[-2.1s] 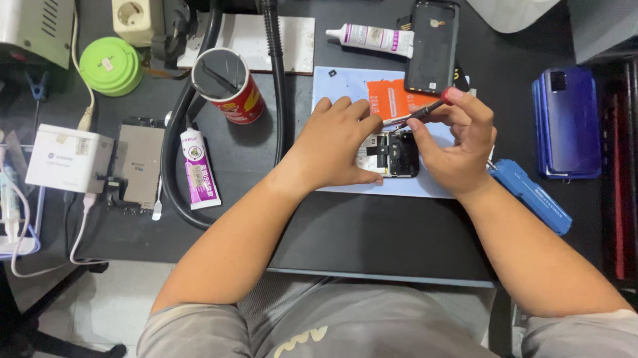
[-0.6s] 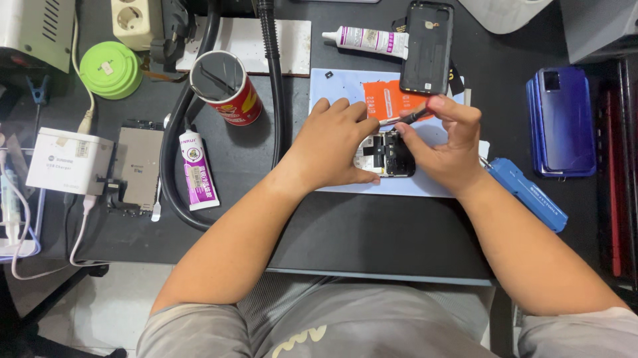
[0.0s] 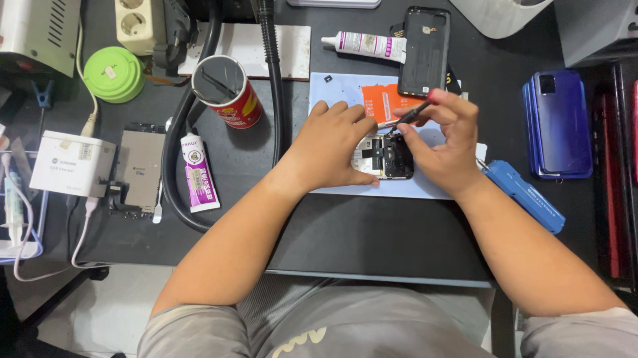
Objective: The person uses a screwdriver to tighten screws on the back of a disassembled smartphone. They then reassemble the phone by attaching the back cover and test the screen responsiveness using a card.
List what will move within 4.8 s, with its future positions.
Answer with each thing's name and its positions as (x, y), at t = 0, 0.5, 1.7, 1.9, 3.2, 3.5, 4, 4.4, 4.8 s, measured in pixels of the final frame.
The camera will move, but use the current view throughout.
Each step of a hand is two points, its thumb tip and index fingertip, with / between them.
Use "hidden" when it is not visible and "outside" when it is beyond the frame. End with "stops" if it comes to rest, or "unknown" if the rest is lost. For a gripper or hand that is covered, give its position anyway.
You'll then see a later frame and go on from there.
precision screwdriver with red cap: (412, 113) (434, 112) (451, 113) (454, 113) (440, 125) (427, 129) (414, 138) (399, 148) (396, 149)
opened smartphone: (366, 157) (366, 157) (366, 157) (366, 157) (368, 153) (364, 144) stops
left hand: (370, 185)/(369, 136) (389, 141)/(380, 138) (389, 144)/(383, 141) (389, 144)/(384, 141) (380, 179)/(383, 136) (375, 167)/(376, 125) (370, 167)/(376, 125) stops
right hand: (402, 129)/(433, 97) (411, 127)/(468, 97) (428, 124)/(494, 97) (429, 125)/(494, 98) (423, 134)/(463, 113) (413, 136)/(448, 113) (402, 147)/(429, 124) (406, 156)/(416, 140) (397, 158)/(411, 141)

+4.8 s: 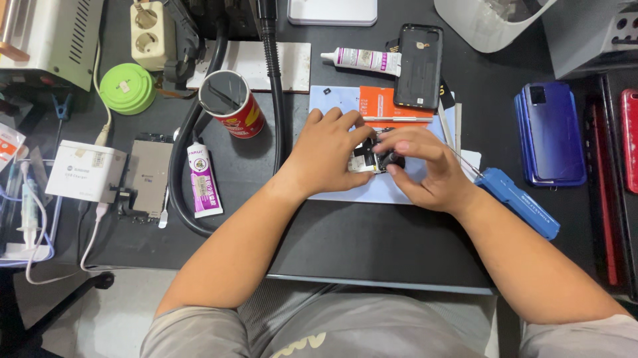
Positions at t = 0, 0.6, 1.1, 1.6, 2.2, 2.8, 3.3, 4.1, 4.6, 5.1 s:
precision screwdriver with red cap: (389, 158) (401, 146) (432, 127) (434, 129) (433, 131) (436, 138) (440, 148) (448, 146) (456, 137) (449, 138)
left hand: (365, 175)/(369, 137) (366, 177)/(371, 138) (393, 163)/(385, 156) (388, 159)/(391, 153) (388, 156)/(385, 153) (387, 152)/(386, 149) (386, 148)/(388, 147) (388, 149)/(389, 146) (386, 151)/(381, 141) (388, 151)/(380, 143)
right hand: (391, 167)/(401, 149) (394, 159)/(416, 124) (409, 141)/(464, 105) (410, 141)/(466, 110) (412, 142)/(468, 111) (410, 150)/(471, 119) (414, 154)/(472, 141) (422, 154)/(484, 139) (430, 145)/(494, 130) (425, 146)/(485, 128)

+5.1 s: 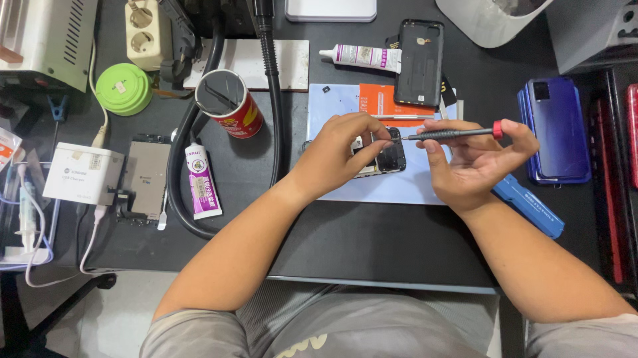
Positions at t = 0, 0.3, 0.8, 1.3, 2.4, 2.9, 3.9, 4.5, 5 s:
precision screwdriver with red cap: (451, 134) (447, 134) (433, 127) (414, 128) (413, 129) (408, 130) (404, 132) (445, 109) (445, 111)
opened smartphone: (359, 154) (359, 154) (360, 156) (363, 166) stops
left hand: (389, 149)/(381, 140) (389, 147)/(381, 140) (371, 189)/(362, 127) (371, 195)/(365, 146) (371, 195)/(363, 146) (371, 194)/(364, 146) (371, 194)/(363, 144) (343, 129)/(341, 115) (322, 114)/(329, 80)
right hand: (426, 143)/(488, 124) (424, 144)/(484, 122) (416, 135)/(462, 114) (403, 137)/(434, 111) (406, 137)/(427, 105) (409, 136)/(426, 111) (397, 142)/(415, 118) (429, 121)/(486, 89) (429, 122)/(487, 92)

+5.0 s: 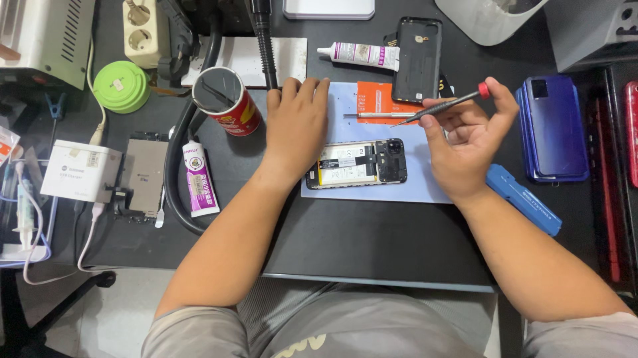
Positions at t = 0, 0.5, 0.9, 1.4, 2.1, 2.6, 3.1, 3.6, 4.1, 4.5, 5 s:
precision screwdriver with red cap: (441, 107) (442, 112) (437, 119) (436, 119) (435, 125) (428, 138) (448, 123) (445, 120) (452, 120) (434, 129) (411, 136)
left hand: (317, 112)/(323, 77) (377, 148)/(370, 122) (390, 151)/(382, 140) (387, 142)/(381, 141) (383, 133)/(381, 134) (378, 130)/(373, 132) (380, 127)/(378, 126) (382, 132)/(382, 131) (390, 139)/(390, 140) (380, 187)/(373, 137) (370, 181)/(364, 137)
right hand: (424, 119)/(483, 88) (429, 116)/(483, 97) (420, 122)/(473, 101) (418, 124)/(474, 100) (415, 134)/(475, 113) (408, 146)/(459, 131) (426, 132)/(485, 115) (430, 129)/(489, 110) (433, 128)/(496, 108) (422, 135)/(470, 114) (399, 145)/(430, 121)

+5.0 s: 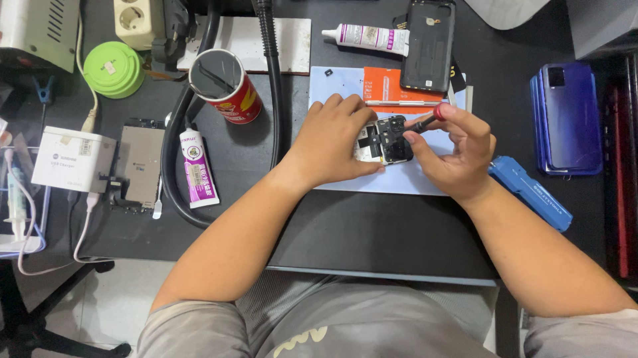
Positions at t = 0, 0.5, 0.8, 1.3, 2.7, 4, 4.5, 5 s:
precision screwdriver with red cap: (423, 123) (408, 126) (400, 134) (416, 127) (435, 102) (487, 84) (431, 107) (373, 140)
opened smartphone: (365, 144) (365, 145) (364, 144) (364, 145) (363, 146) (363, 144) (314, 74) (301, 64)
left hand: (376, 170)/(371, 123) (376, 171)/(371, 124) (376, 170)/(371, 122) (375, 172)/(369, 123) (399, 140)/(390, 132) (365, 168)/(358, 119) (328, 61)/(322, 56) (294, 45)/(312, 56)
right hand: (409, 133)/(444, 107) (398, 137)/(423, 108) (399, 140)/(419, 119) (398, 133)/(431, 110) (431, 111)/(467, 71) (469, 99)/(543, 72) (435, 121)/(439, 85) (381, 154)/(357, 104)

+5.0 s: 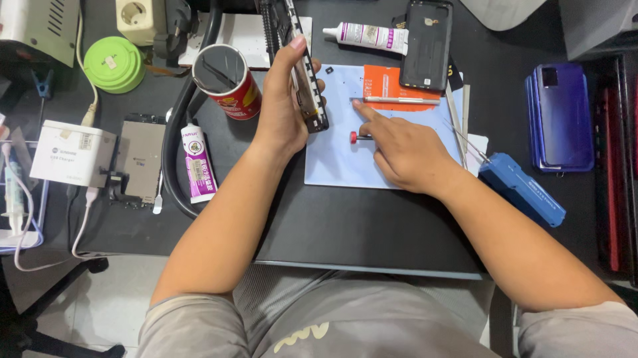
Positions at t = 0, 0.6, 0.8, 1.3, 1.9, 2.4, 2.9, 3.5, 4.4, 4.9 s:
opened smartphone: (301, 62) (325, 63) (323, 62) (333, 68) (333, 69) (337, 68) (335, 69) (340, 70) (344, 91) (357, 68)
black phone back cover: (426, 47) (426, 47) (426, 47) (426, 50) (424, 67) (425, 64) (426, 66) (445, 46) (366, 56) (360, 63)
left hand: (294, 43)/(312, 54) (311, 50)/(327, 49) (311, 53)/(317, 43) (315, 56)/(327, 45) (315, 56)/(329, 47) (317, 54)/(333, 46) (314, 52)/(331, 49) (319, 55)/(335, 46) (325, 61)/(346, 34) (328, 62)/(349, 36)
right hand: (381, 152)/(358, 102) (376, 155)/(359, 143) (371, 158)/(361, 142) (392, 125)/(400, 99) (425, 101)/(427, 88) (429, 88)/(433, 91) (419, 88)/(432, 106) (447, 85)/(455, 87) (409, 114)/(414, 85) (387, 132)/(403, 105)

